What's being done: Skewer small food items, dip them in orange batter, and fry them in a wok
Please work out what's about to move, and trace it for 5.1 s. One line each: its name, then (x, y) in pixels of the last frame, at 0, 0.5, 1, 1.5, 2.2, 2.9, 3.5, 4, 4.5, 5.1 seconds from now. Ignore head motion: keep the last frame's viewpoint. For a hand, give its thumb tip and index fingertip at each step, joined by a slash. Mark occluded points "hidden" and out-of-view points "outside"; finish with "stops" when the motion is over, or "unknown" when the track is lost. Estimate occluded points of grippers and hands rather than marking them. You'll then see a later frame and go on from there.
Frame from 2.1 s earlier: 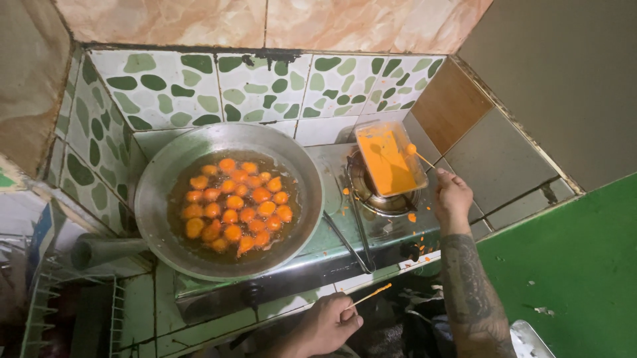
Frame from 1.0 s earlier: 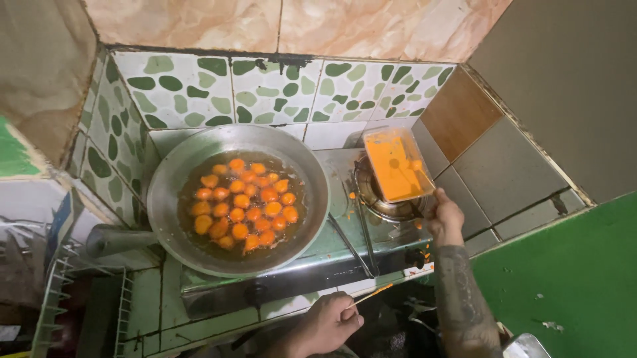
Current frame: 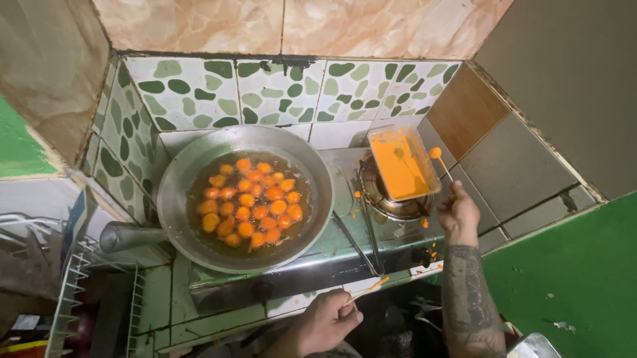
wooden skewer: (366, 291) (323, 235) (276, 180) (223, 156) (228, 177) (404, 349) (464, 353) (479, 337) (503, 345) (479, 336)
wooden skewer: (445, 169) (442, 172) (441, 151) (278, 138) (254, 161) (543, 339) hidden hidden outside outside
metal tray of flour: (535, 349) (535, 349) (535, 349) (535, 349) (535, 349) (535, 349) outside outside outside outside
quail egg: (435, 153) (432, 157) (429, 135) (254, 136) (232, 180) hidden hidden hidden hidden hidden
left hand: (359, 314)/(339, 317) (302, 261)/(301, 274) (259, 212)/(255, 232) (228, 162)/(229, 161) (229, 184)/(223, 188) (381, 352)/outside outside outside outside outside
right hand: (457, 180)/(454, 183) (453, 182)/(454, 192) (452, 163)/(451, 168) (299, 137)/(298, 137) (269, 159)/(269, 162) outside outside outside outside outside

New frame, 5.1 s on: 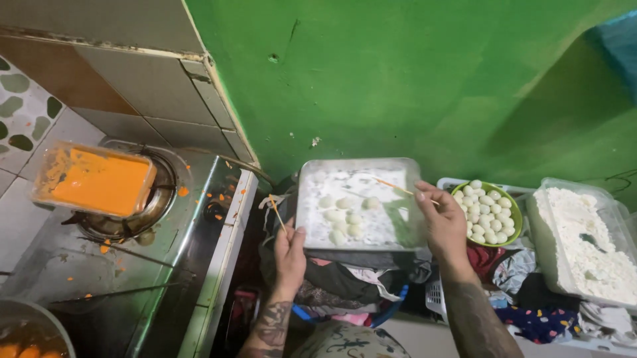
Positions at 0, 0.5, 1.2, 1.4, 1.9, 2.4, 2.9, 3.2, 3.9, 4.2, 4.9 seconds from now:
wooden skewer: (278, 214) (282, 222) (256, 262) (255, 267) (243, 277) (238, 274) (235, 272) (227, 272) (210, 306) (182, 317) (189, 297)
wooden skewer: (400, 189) (407, 212) (417, 210) (390, 203) (334, 184) (326, 183) (326, 184) (344, 173) (120, 177) (99, 177) (144, 176)
quail egg: hidden (320, 193) (320, 193) (320, 193) (320, 193) (313, 195) (316, 197) (330, 180) (118, 193) (87, 181) (128, 185)
left hand: (307, 228)/(306, 225) (303, 237)/(296, 245) (280, 274)/(284, 264) (278, 279)/(283, 268) (267, 287)/(273, 281) (263, 285)/(268, 275) (258, 282)/(264, 271) (248, 285)/(253, 273) (204, 328)/(212, 350) (184, 342)/(190, 353) (186, 323)/(201, 336)
right hand: (420, 197)/(423, 200) (416, 209)/(447, 204) (445, 197)/(458, 201) (406, 194)/(411, 191) (347, 175)/(348, 172) (334, 173)/(338, 172) (331, 170)/(334, 169) (355, 161)/(356, 159) (119, 153)/(124, 153) (102, 165)/(106, 163) (168, 160)/(177, 157)

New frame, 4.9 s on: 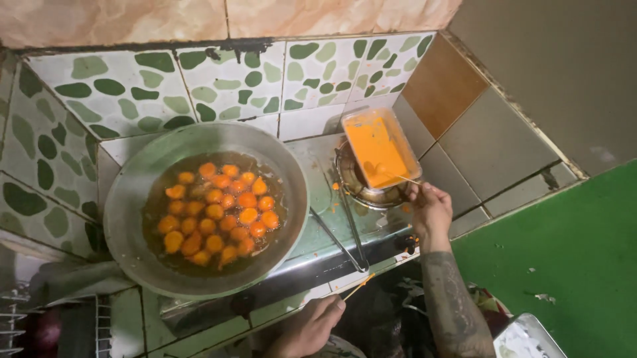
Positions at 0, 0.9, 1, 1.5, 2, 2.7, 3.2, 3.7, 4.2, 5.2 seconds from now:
wooden skewer: (358, 287) (341, 266) (315, 246) (253, 143) (239, 168) (370, 257) (461, 320) (463, 324) (384, 309) (355, 288)
wooden skewer: (398, 176) (414, 165) (415, 164) (314, 143) (266, 147) (561, 299) outside outside (444, 189) (400, 167)
quail egg: (381, 169) (396, 150) (397, 150) (284, 145) (247, 158) hidden hidden hidden hidden hidden
quail egg: hidden hidden hidden hidden hidden hidden outside outside (419, 188) (383, 153)
left hand: (341, 300)/(335, 319) (324, 285)/(313, 310) (299, 269)/(291, 289) (248, 169)/(244, 184) (239, 184)/(236, 194) (334, 303)/(328, 311) (456, 353)/(445, 346) (455, 352)/(434, 353) (382, 331)/(381, 332) (350, 309)/(328, 317)
right hand: (424, 185)/(432, 190) (432, 181)/(437, 181) (432, 180)/(436, 182) (337, 144)/(345, 140) (276, 139)/(283, 139) (605, 328)/(623, 334) outside outside (473, 187)/(484, 189) (420, 179)/(427, 182)

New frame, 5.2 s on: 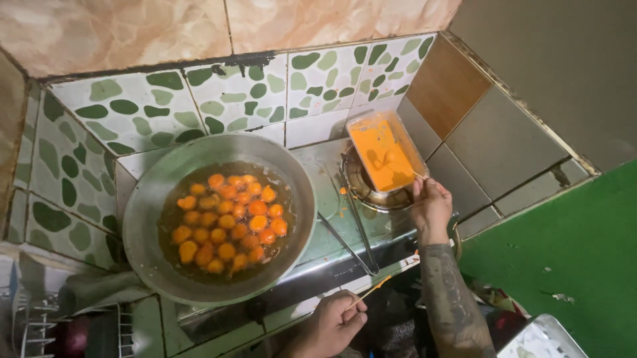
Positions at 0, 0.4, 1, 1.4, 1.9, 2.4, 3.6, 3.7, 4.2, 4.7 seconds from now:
wooden skewer: (368, 292) (368, 294) (366, 293) (368, 281) (316, 250) (249, 240) (234, 168) (233, 169) (222, 150) (443, 331)
wooden skewer: (408, 170) (405, 170) (411, 168) (418, 163) (419, 163) (420, 166) (260, 150) (260, 150) (370, 155) (427, 240)
quail egg: (391, 157) (389, 162) (392, 156) (399, 149) (399, 149) (400, 151) (239, 162) (240, 163) hidden hidden
left hand: (363, 313)/(342, 321) (364, 315)/(355, 322) (363, 314)/(348, 324) (355, 301)/(339, 319) (303, 282)/(303, 304) (234, 278)/(233, 302) (232, 180)/(231, 191) (227, 178)/(225, 189) (217, 170)/(213, 183) (420, 338)/(412, 351)
right hand: (429, 181)/(436, 184) (430, 176)/(437, 181) (430, 178)/(440, 182) (437, 175)/(447, 179) (434, 174)/(448, 177) (439, 181)/(449, 182) (271, 142)/(278, 143) (274, 139)/(279, 141) (396, 154)/(408, 150) outside

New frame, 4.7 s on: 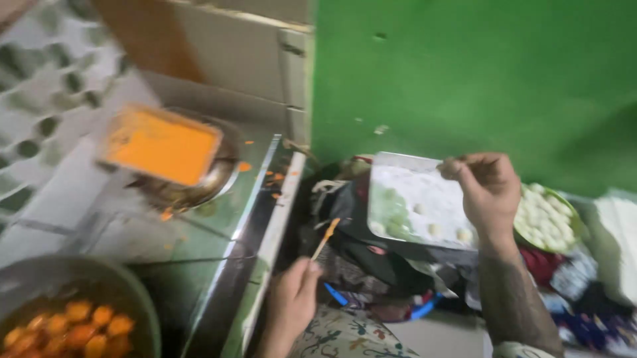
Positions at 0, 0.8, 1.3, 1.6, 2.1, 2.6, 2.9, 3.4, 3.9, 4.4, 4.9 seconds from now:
wooden skewer: (323, 242) (389, 224) (368, 229) (370, 232) (370, 238) (369, 240) (361, 243) (294, 258) (252, 269) stops
wooden skewer: (251, 194) (409, 219) (407, 222) (417, 214) (437, 208) (422, 217) (425, 207) (239, 134) (186, 149) (207, 165) (204, 161)
quail egg: hidden (407, 218) (407, 218) (407, 218) (407, 218) (408, 221) (404, 217) (225, 153) (172, 155) (198, 167) (197, 165)
left hand: (312, 266)/(318, 277) (380, 239)/(384, 256) (359, 252)/(365, 267) (362, 257)/(369, 272) (361, 261)/(370, 279) (360, 263)/(368, 281) (352, 266)/(359, 284) (290, 285)/(303, 300) (252, 295)/(271, 306) stops
right hand: (453, 164)/(461, 162) (432, 237)/(430, 225) (435, 235)/(429, 224) (452, 236)/(444, 228) (454, 218)/(453, 211) (439, 219)/(438, 214) (439, 203)/(437, 201) (251, 120)/(250, 116) (193, 144)/(191, 142) (217, 163)/(217, 161) (215, 155)/(215, 152)

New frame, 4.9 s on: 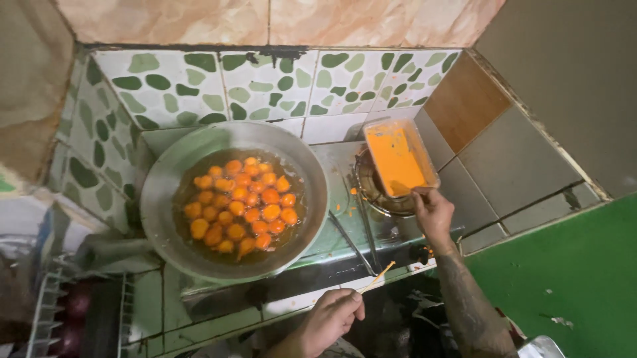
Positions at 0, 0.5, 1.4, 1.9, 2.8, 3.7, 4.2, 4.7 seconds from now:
wooden skewer: (375, 278) (366, 270) (238, 176) (232, 169) (224, 160) (479, 348) (478, 352) (395, 315)
wooden skewer: (404, 187) (430, 175) (394, 135) (243, 146) (349, 148) outside outside (441, 192)
quail egg: (394, 184) (411, 165) (369, 122) (223, 155) hidden hidden hidden hidden
quail egg: hidden hidden hidden hidden hidden outside outside (422, 189)
left hand: (359, 293)/(359, 317) (347, 288)/(349, 311) (223, 213)/(231, 235) (221, 172)/(220, 185) (219, 194)/(211, 198) outside outside (388, 341)/(384, 345)
right hand: (415, 191)/(417, 190) (446, 186)/(451, 186) (414, 147)/(421, 150) (262, 141)/(261, 138) (370, 157)/(372, 156) outside outside (460, 196)/(460, 199)

